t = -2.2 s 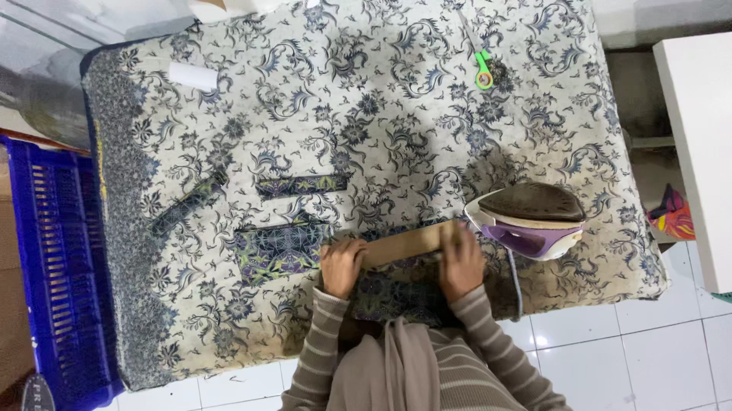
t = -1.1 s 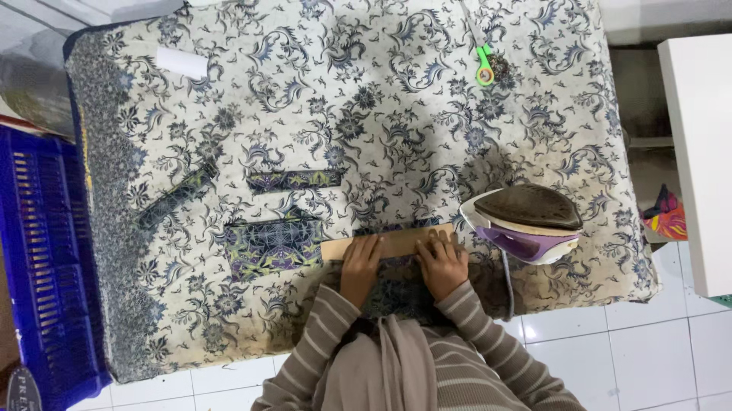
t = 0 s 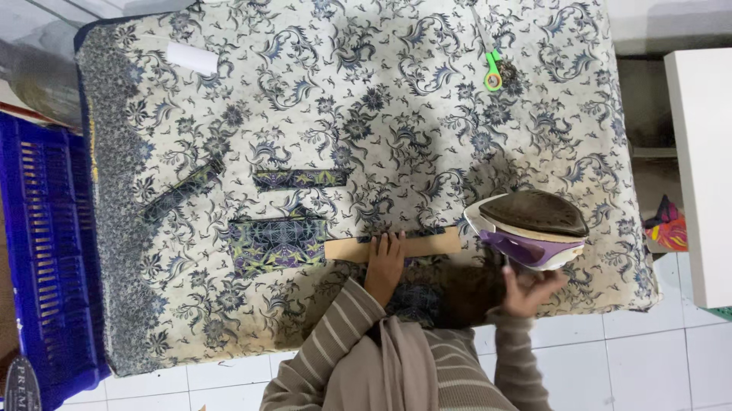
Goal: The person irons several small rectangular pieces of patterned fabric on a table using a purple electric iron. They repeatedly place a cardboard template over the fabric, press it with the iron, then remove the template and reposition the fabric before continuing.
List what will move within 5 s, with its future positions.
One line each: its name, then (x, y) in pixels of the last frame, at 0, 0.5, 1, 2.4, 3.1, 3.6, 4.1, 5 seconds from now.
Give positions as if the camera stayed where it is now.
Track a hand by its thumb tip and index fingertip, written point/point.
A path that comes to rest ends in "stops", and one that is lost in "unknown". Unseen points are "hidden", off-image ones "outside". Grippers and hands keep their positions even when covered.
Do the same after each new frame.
purple electric iron: (530, 229) (475, 210) (459, 221) (493, 233) (497, 284) (500, 278) (506, 281) (460, 266)
dark patterned fabric piece: (403, 235) (396, 234) (386, 238) (398, 232) (406, 253) (412, 255) (408, 253) (386, 256)
left hand: (394, 255)/(401, 232) (395, 254)/(398, 233) (361, 261)/(366, 236) (402, 258)/(398, 250) (406, 257)/(401, 251) (412, 264)/(409, 248) (427, 249)/(422, 242) (370, 254)/(363, 251)
right hand: (509, 268)/(546, 265) (453, 220)/(464, 197) (428, 237)/(435, 212) (479, 238)/(488, 213) (474, 298)/(478, 268) (480, 289)/(487, 260) (484, 293)/(491, 263) (429, 280)/(434, 247)

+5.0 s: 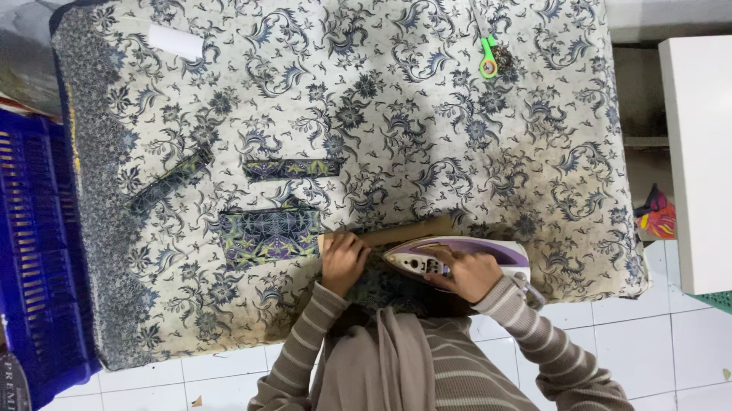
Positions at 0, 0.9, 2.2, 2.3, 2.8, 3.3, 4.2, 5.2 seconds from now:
purple electric iron: (460, 265) (433, 268) (550, 218) (551, 222) (548, 227) stops
cardboard template strip: (385, 236) (389, 235) (389, 234) (389, 234) (389, 234) (390, 238) (268, 275) (268, 274)
dark patterned fabric piece: (383, 251) (375, 250) (399, 245) (399, 245) (399, 245) (393, 238) stops
left hand: (368, 249)/(361, 246) (362, 246)/(357, 242) (386, 283)/(387, 270) (387, 282)/(386, 275) (390, 278)/(390, 260) (347, 249)/(356, 242) (299, 270)/(298, 262) (367, 252)/(369, 245)
right hand: (428, 278)/(434, 245) (394, 280)/(408, 255) (568, 258)/(585, 223) (568, 260)/(586, 222) (422, 289)/(427, 265) (426, 253)/(422, 233) (427, 248)/(422, 237) (415, 249)/(413, 238)

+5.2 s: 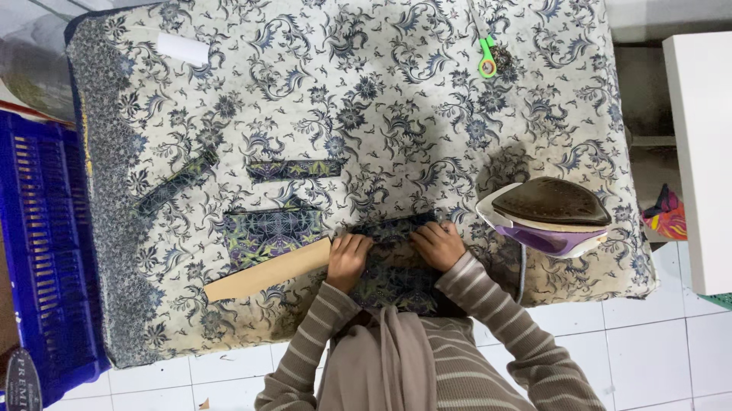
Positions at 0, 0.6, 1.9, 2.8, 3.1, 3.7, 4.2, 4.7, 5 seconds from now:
purple electric iron: (546, 217) (546, 217) (546, 217) (528, 213) (477, 263) (471, 253) (451, 238) (446, 238) (437, 235)
dark patterned fabric piece: (392, 229) (394, 230) (398, 231) (387, 230) (386, 230) (391, 232) (378, 233) (374, 238) (367, 238)
left hand: (367, 247)/(369, 240) (364, 236)/(364, 233) (371, 230)/(374, 219) (426, 252)/(421, 224) (416, 246)/(416, 232) (390, 227)/(381, 223) (368, 232)/(354, 227) (358, 230)/(350, 230) (356, 230)/(348, 230)
right hand: (416, 243)/(413, 232) (425, 226)/(423, 217) (430, 220)/(439, 217) (529, 242)/(544, 225) (482, 273)/(489, 242) (468, 271)/(461, 238) (448, 259)/(436, 222) (444, 262)/(429, 228) (435, 263)/(422, 227)

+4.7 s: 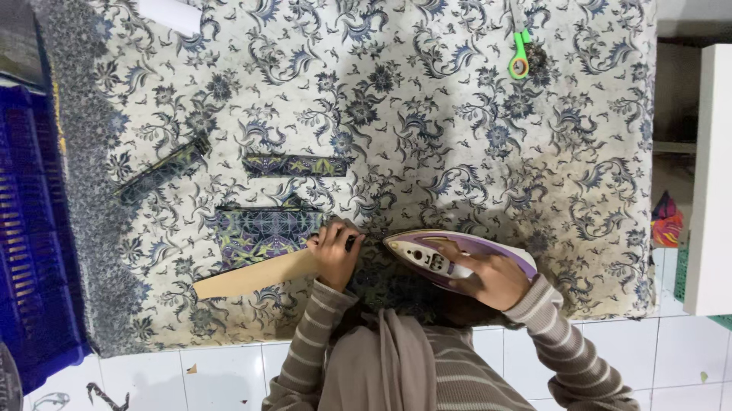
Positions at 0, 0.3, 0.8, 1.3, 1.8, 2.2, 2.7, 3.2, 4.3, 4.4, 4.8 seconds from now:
purple electric iron: (460, 261) (450, 256) (444, 253) (430, 249) (422, 255) (506, 194) (551, 217) stops
cardboard template strip: (262, 275) (262, 275) (262, 275) (262, 275) (262, 275) (262, 275) (262, 275) (262, 275) (247, 292) (250, 289) (376, 279)
dark patterned fabric piece: (377, 244) (370, 243) (364, 241) (357, 240) (381, 235) (401, 231) (391, 195) stops
dark patterned fabric piece: (396, 292) (396, 292) (396, 292) (396, 292) (396, 292) (396, 292) (396, 292) (408, 307) (425, 265) (419, 260) (419, 243)
left hand: (362, 235)/(354, 235) (360, 235)/(351, 235) (351, 239)/(346, 238) (345, 238)/(341, 236) (300, 232)/(296, 224) (373, 223)/(375, 210) (375, 202)/(372, 190) (375, 291)/(377, 277) (302, 267)/(284, 241) (304, 265)/(286, 242) (393, 270)/(387, 244)
right hand: (453, 284)/(441, 245) (443, 283)/(432, 242) (433, 277)/(423, 236) (415, 274)/(406, 235) (403, 281)/(397, 241) (530, 222)/(537, 202) (570, 265)/(593, 229) (436, 302)/(443, 292) (394, 297)/(398, 263) (389, 292)/(395, 258) (443, 259)/(442, 252)

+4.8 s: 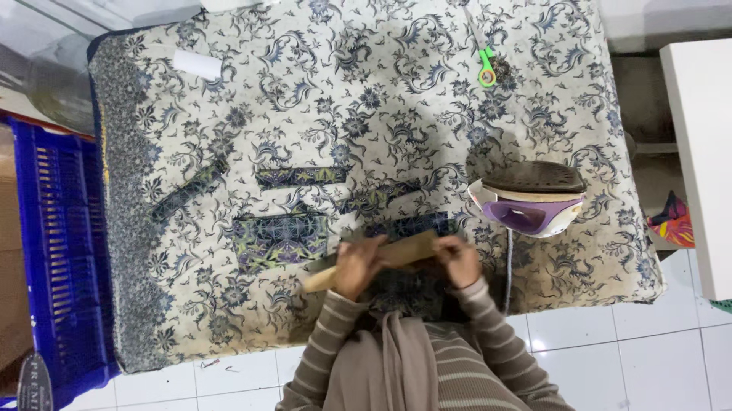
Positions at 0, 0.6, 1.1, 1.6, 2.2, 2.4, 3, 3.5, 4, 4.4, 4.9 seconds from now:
cardboard template strip: (372, 260) (393, 239) stops
left hand: (390, 260)/(382, 236) (370, 235)/(364, 233) (367, 233)/(360, 230) (367, 234)/(360, 232) (407, 269)/(397, 238) (408, 269)/(399, 237) (401, 259)/(398, 236) (401, 260)/(396, 236) (392, 248)/(390, 222) (392, 244)/(396, 219) (404, 249)/(413, 226)
right hand: (437, 248)/(436, 242) (457, 232)/(464, 230) (456, 233)/(463, 233) (456, 233)/(466, 226) (450, 231)/(471, 222) (452, 232)/(472, 224) (453, 237)/(447, 226) (431, 254)/(441, 231) (436, 245)/(433, 213) (434, 223)/(425, 211) (472, 242)/(482, 235)

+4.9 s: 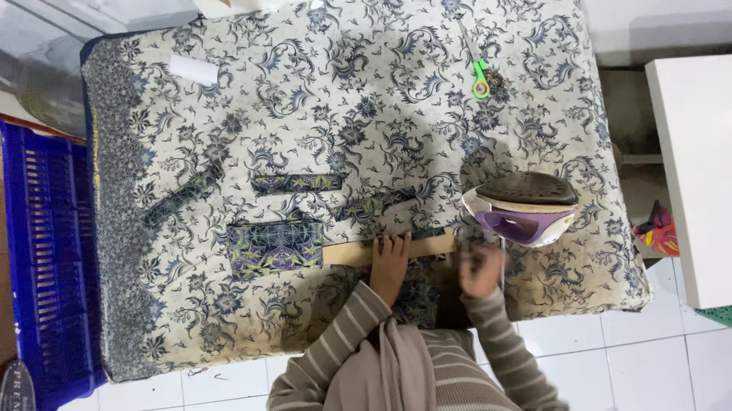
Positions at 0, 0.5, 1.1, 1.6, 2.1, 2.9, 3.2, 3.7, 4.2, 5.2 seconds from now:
purple electric iron: (520, 209) (495, 200) (456, 220) (416, 222) (422, 228) (512, 284) (500, 283) (490, 274) (461, 272) (421, 271)
dark patterned fabric piece: (405, 236) (405, 237) (389, 238) hidden hidden (409, 254) (413, 258) (408, 257) (384, 261) (357, 263)
left hand: (398, 255)/(407, 231) (400, 259)/(408, 236) (372, 257)/(373, 234) (382, 278)/(380, 268) (404, 291)/(407, 282) (404, 257)/(401, 255) (414, 269)/(407, 252) (406, 256)/(400, 251) (374, 259)/(367, 255) (333, 251)/(333, 246)
right hand: (465, 248)/(475, 242) (503, 215)/(514, 188) (435, 231)/(441, 209) (393, 241)/(389, 217) (401, 246)/(397, 222) (494, 297)/(495, 267) (479, 292)/(485, 261) (465, 283)/(473, 254) (433, 287)/(439, 256) (392, 285)/(401, 257)

